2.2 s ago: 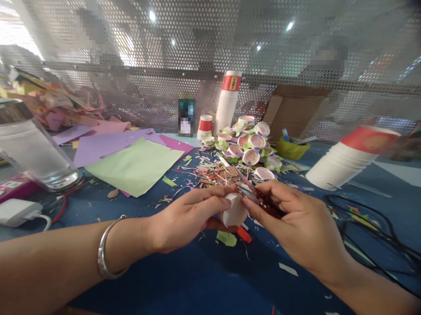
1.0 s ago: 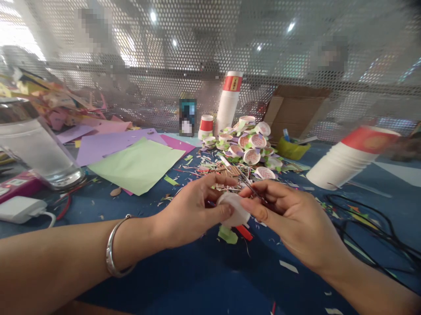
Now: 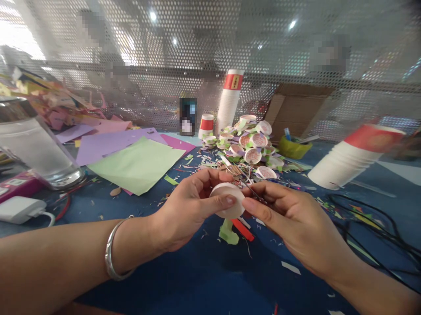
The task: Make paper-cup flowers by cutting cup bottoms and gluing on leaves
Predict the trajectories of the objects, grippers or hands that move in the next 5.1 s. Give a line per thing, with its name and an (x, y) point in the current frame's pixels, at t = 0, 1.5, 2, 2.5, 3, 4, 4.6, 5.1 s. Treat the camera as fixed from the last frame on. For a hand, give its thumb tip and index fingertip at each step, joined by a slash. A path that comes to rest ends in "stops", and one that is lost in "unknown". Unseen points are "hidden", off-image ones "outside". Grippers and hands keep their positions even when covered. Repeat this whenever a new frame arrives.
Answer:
small scissors with dark red handles: (255, 192) (245, 196) (247, 196) (247, 195) (246, 190) (254, 191) (258, 193) (264, 185)
white paper cup bottom: (228, 200) (215, 184) (216, 184) (216, 185) (214, 182) (230, 205) (231, 204) (240, 196)
left hand: (243, 196)/(230, 183) (219, 188)/(215, 187) (220, 190)/(220, 186) (221, 190)/(221, 186) (229, 187)/(218, 178) (228, 193)/(232, 191) (225, 191)/(231, 196) (213, 185)/(218, 186)
right hand: (237, 206)/(237, 198) (237, 200)/(239, 218) (241, 199)/(246, 222) (240, 202)/(235, 216) (243, 193)/(247, 213) (237, 208)/(240, 203) (238, 209)/(242, 205) (246, 193)/(248, 195)

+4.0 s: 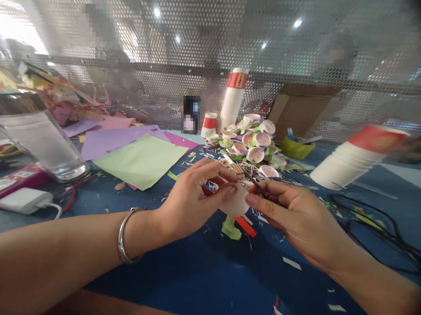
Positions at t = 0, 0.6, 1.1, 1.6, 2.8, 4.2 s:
small scissors with dark red handles: (258, 187) (262, 189) (269, 182) (259, 186) (259, 183) (263, 184)
white paper cup bottom: (234, 200) (235, 200) (244, 192) (237, 200) (231, 176) (240, 191)
left hand: (233, 189)/(237, 187) (230, 187)/(236, 191) (218, 181)/(223, 181) (239, 182)/(233, 191) (240, 188)/(230, 161) (235, 176)/(248, 175)
right hand: (241, 204)/(244, 199) (242, 204)/(245, 200) (250, 189)/(251, 192) (243, 200)/(246, 198) (263, 179)/(257, 206) (247, 189)/(248, 188)

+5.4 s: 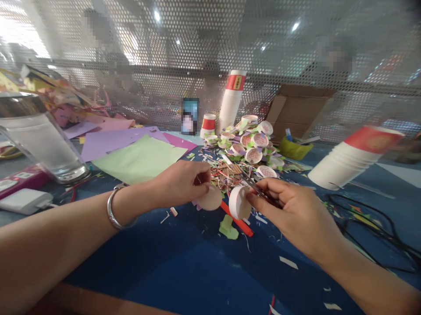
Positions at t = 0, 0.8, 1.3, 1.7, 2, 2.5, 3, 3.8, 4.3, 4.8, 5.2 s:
small scissors with dark red handles: (262, 193) (260, 194) (258, 194) (259, 195) (259, 194) (260, 193) (248, 186) (246, 191) (249, 197) (250, 203) (248, 204)
white paper cup bottom: (240, 202) (238, 205) (237, 206) (236, 205) (237, 205) (237, 202) (228, 184) (222, 179) (224, 178) stops
white paper cup bottom: (209, 198) (214, 214) (214, 214) stops
left hand: (204, 187)/(205, 187) (218, 202)/(219, 203) (223, 203)/(222, 203) (216, 197)/(226, 193) (235, 207)/(248, 197) (237, 203)/(244, 191) (226, 193)/(237, 170) (222, 197)/(227, 163) (222, 198)/(229, 164) (219, 196)/(231, 168) (218, 195)/(232, 168)
right hand: (239, 194)/(248, 203) (238, 197)/(247, 205) (236, 197)/(247, 206) (236, 197)/(249, 207) (237, 197)/(245, 205) (239, 197)/(248, 203) (245, 188)/(243, 200) (238, 197)/(243, 213) (237, 198)/(245, 217) (234, 205)/(245, 224) (233, 203)/(243, 223)

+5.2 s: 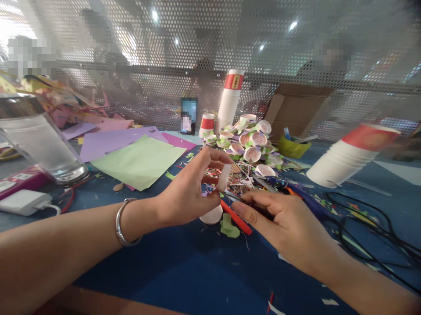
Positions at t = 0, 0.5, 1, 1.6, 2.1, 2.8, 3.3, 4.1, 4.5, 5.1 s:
small scissors with dark red handles: (247, 202) (248, 202) (250, 203) (251, 195) (250, 195) (257, 190) (262, 194) (258, 193) (251, 194) (254, 192)
white paper cup bottom: (224, 178) (225, 177) (222, 176) (223, 181) (224, 182) (230, 192) (235, 207) (228, 209) (224, 209) (224, 210)
left hand: (217, 194)/(231, 166) (218, 195)/(231, 166) (213, 191)/(230, 166) (212, 193)/(237, 170) (209, 195)/(241, 175) (230, 188)/(235, 188) (253, 222)/(249, 206) (236, 202)/(230, 214) (231, 209)/(220, 216) (232, 208)/(226, 215)
right hand: (232, 201)/(241, 221) (234, 203)/(251, 227) (233, 202)/(244, 225) (240, 197)/(250, 221) (239, 198)/(249, 222) (244, 192)/(248, 201) (243, 195)/(246, 199) (233, 208)/(240, 207) (227, 209)/(235, 211) (229, 207)/(237, 210)

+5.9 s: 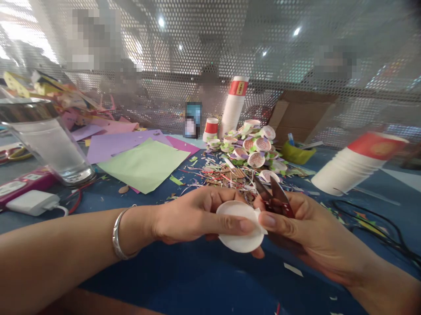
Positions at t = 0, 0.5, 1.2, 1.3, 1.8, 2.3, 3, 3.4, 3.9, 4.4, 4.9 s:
small scissors with dark red handles: (273, 199) (265, 192) (259, 193) (258, 193) (260, 198) (261, 197) (256, 200) (256, 199) (255, 198) (249, 189) (247, 189)
white paper cup bottom: (239, 227) (233, 212) (227, 208) (227, 209) (228, 213) (228, 216) (230, 222) (229, 215) (227, 215) (228, 196) (232, 199)
left hand: (267, 227)/(254, 229) (266, 219)/(238, 205) (256, 223)/(236, 212) (261, 217)/(237, 213) (257, 211)/(237, 209) (263, 219)/(240, 215) (258, 204)/(240, 218) (261, 207)/(241, 213) (247, 206)/(234, 215) (243, 186)/(236, 191) (231, 182)/(236, 190)
right hand: (256, 217)/(257, 221) (248, 215)/(249, 210) (239, 218)/(246, 213) (240, 217)/(247, 213) (240, 212)/(242, 211) (240, 217)/(244, 217) (240, 221)/(243, 224) (239, 216)/(242, 222) (237, 216)/(238, 218) (251, 197)/(242, 202) (247, 200)/(243, 208)

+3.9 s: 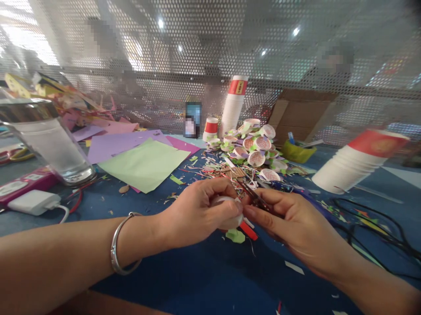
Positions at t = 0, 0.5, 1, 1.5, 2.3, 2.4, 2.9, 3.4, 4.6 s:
small scissors with dark red handles: (255, 196) (248, 186) (247, 186) (252, 191) (255, 195) (255, 195) (256, 198) (255, 198) (264, 196)
white paper cup bottom: (227, 213) (228, 194) (232, 197) (236, 203) (232, 202) (231, 203) (230, 207) (229, 207) (235, 218)
left hand: (247, 204)/(233, 212) (243, 184)/(235, 189) (231, 179)/(236, 187) (235, 182)/(242, 194) (235, 185)/(238, 203) (235, 185)/(238, 203) (235, 185)/(237, 207) (234, 184)/(239, 204) (258, 205)/(241, 213)
right hand: (237, 213)/(238, 216) (250, 194)/(242, 200) (246, 197)/(242, 205) (250, 197)/(255, 216) (250, 201)/(259, 223) (250, 201)/(255, 222) (248, 202)/(257, 224) (249, 201)/(260, 226) (242, 207)/(246, 208)

